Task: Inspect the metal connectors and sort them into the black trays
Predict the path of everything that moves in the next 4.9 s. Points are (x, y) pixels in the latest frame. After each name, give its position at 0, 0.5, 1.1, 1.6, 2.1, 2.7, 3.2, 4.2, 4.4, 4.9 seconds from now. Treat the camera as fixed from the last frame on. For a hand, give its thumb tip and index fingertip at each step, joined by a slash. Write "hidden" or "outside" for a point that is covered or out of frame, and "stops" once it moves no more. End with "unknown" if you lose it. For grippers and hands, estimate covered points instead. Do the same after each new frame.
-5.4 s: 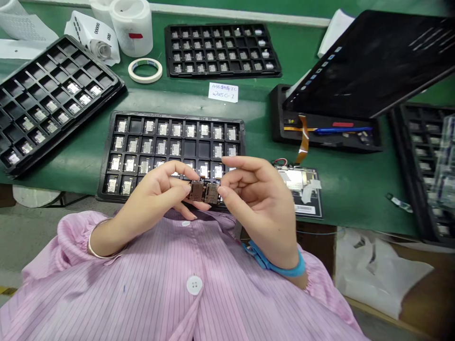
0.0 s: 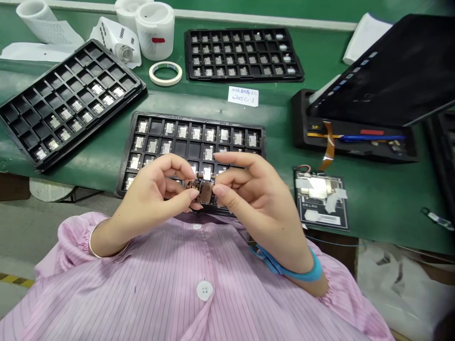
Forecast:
small metal connector: (193, 189) (197, 192) (198, 193) (195, 193) (193, 191) (179, 146) (178, 147) stops
small metal connector: (205, 192) (211, 195) (213, 193) (209, 193) (206, 192) (195, 149) (193, 150) stops
small metal connector: (152, 145) (152, 145) (152, 145) (152, 145) (152, 145) (152, 145) (152, 145) (170, 184) (174, 186) (178, 186)
small metal connector: (166, 147) (166, 147) (166, 147) (166, 147) (166, 147) (166, 147) (166, 147) (180, 187) (185, 188) (190, 186)
left hand: (203, 193)/(191, 179) (199, 191)/(192, 181) (194, 194)/(194, 182) (190, 194)/(190, 182) (190, 192)/(190, 182) (176, 146)/(179, 140) (154, 146)/(155, 140) (169, 175)/(168, 161) (173, 178)/(170, 158) (174, 180)/(172, 156)
right hand: (213, 184)/(215, 159) (215, 190)/(223, 201) (217, 189)/(226, 200) (212, 188)/(221, 199) (211, 187)/(217, 197) (199, 149)/(203, 155) (175, 146)/(172, 144) (188, 178)/(193, 162) (192, 181)/(197, 165) (196, 179)/(205, 167)

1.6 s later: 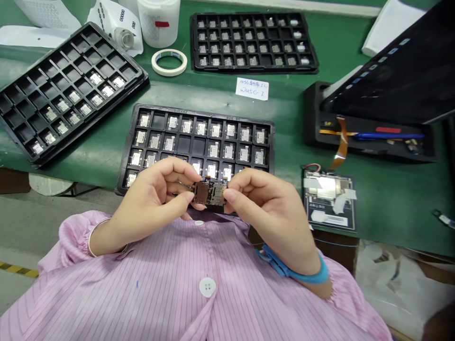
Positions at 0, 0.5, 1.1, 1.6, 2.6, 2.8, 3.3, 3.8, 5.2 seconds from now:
small metal connector: (201, 193) (199, 191) (182, 141) (182, 142) stops
small metal connector: (217, 194) (213, 192) (199, 145) stops
small metal connector: (154, 141) (154, 141) (155, 141) (155, 140) (176, 184) (180, 186) (184, 186) stops
small metal connector: (169, 143) (169, 143) (168, 143) (167, 143) (182, 189) (188, 190) (194, 187) stops
left hand: (196, 194)/(196, 182) (196, 193)/(196, 181) (180, 141)/(183, 135) (156, 141)/(157, 135) (174, 174)/(173, 159) (178, 177)/(175, 156) stops
right hand: (220, 188)/(230, 200) (218, 187)/(225, 198) (204, 145)/(209, 152) (179, 142)/(175, 140) (194, 178)/(200, 161) (198, 182)/(205, 164) (203, 179)/(214, 166) (205, 179)/(209, 169) (207, 178)/(205, 164)

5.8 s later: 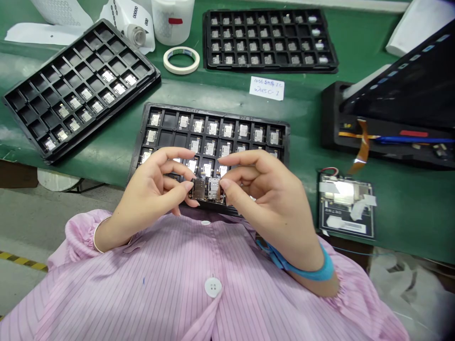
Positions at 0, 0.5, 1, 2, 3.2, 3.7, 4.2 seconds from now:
small metal connector: (199, 188) (199, 187) (197, 187) (172, 162) (164, 138) stops
small metal connector: (214, 189) (213, 188) (212, 188) (210, 171) hidden hidden (179, 141)
small metal connector: (151, 136) (151, 136) (151, 136) (151, 136) (150, 135) (160, 137) (195, 161)
left hand: (196, 182)/(193, 156) (195, 182)/(191, 155) (194, 182)/(190, 155) (171, 157)/(173, 142) (152, 140)/(153, 134) (162, 129)/(159, 122) (153, 124)/(154, 115)
right hand: (222, 179)/(221, 165) (221, 179)/(221, 165) (218, 180)/(219, 166) (218, 163)/(217, 161) (171, 146)/(168, 139) (165, 142)/(166, 136) (193, 151)/(201, 153)

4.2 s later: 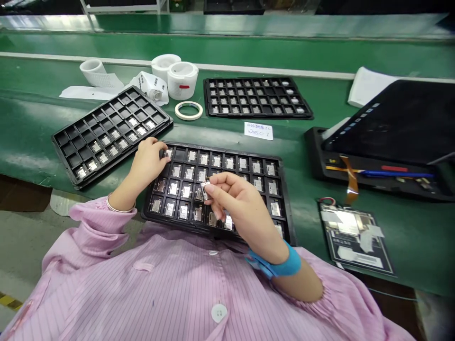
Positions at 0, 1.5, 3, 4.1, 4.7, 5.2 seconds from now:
small metal connector: (206, 190) (230, 216) (226, 213) (175, 152) hidden hidden
small metal connector: (166, 153) (215, 212) (212, 210) (165, 161) hidden hidden
left hand: (167, 157)/(168, 150) (215, 209)/(215, 200) (210, 210)/(210, 193) (163, 160)/(166, 155) (175, 152)/(176, 151) (191, 156)/(194, 151)
right hand: (204, 183)/(210, 184) (229, 212)/(242, 221) (229, 207)/(240, 218) (180, 152)/(180, 157) (211, 154)/(209, 156) (205, 159)/(203, 154)

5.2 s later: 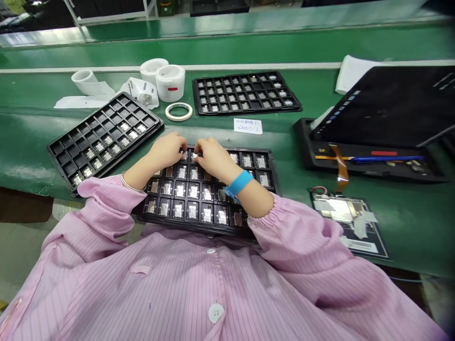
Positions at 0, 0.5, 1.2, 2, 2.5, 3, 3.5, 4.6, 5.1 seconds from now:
small metal connector: (183, 155) (181, 148) (230, 193) (230, 200) (231, 201) (231, 202) (230, 202) stops
small metal connector: (196, 156) (214, 163) (249, 196) (247, 198) (250, 201) (250, 202) (252, 202) (249, 203) (248, 204)
left hand: (183, 156)/(185, 151) (185, 154)/(188, 145) (230, 189)/(225, 183) (228, 200)/(229, 189) (230, 206)/(228, 191) (232, 207)/(229, 192) (232, 207)/(227, 192) (230, 209)/(228, 194) (226, 199)/(228, 192)
right hand: (197, 159)/(195, 153) (214, 165)/(211, 158) (248, 188)/(249, 173) (247, 191)/(249, 174) (250, 193)/(250, 176) (251, 194)/(251, 178) (251, 194)/(251, 178) (250, 196)/(249, 179) (249, 196)/(247, 180)

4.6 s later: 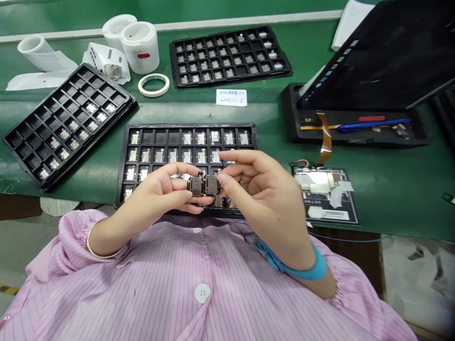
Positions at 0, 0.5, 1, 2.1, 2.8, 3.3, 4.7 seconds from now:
small metal connector: (196, 187) (195, 186) (190, 186) (156, 136) (146, 136) stops
small metal connector: (211, 185) (210, 186) (207, 187) (176, 135) (161, 136) hidden (159, 137)
small metal connector: (187, 138) (187, 138) (187, 138) hidden hidden (188, 138) (199, 178)
small metal connector: (200, 138) (200, 138) (200, 138) (200, 138) (200, 138) (201, 138) (225, 181)
left hand: (199, 192)/(199, 175) (195, 182)/(199, 174) (193, 181)/(197, 174) (161, 135)/(160, 132) (149, 135)/(146, 134) (188, 140)/(188, 135) (198, 174)/(198, 161)
right hand: (220, 175)/(220, 157) (220, 175)/(217, 158) (218, 179)/(214, 159) (180, 132)/(177, 125) (164, 131)/(162, 124) (206, 138)/(202, 135) (227, 171)/(231, 143)

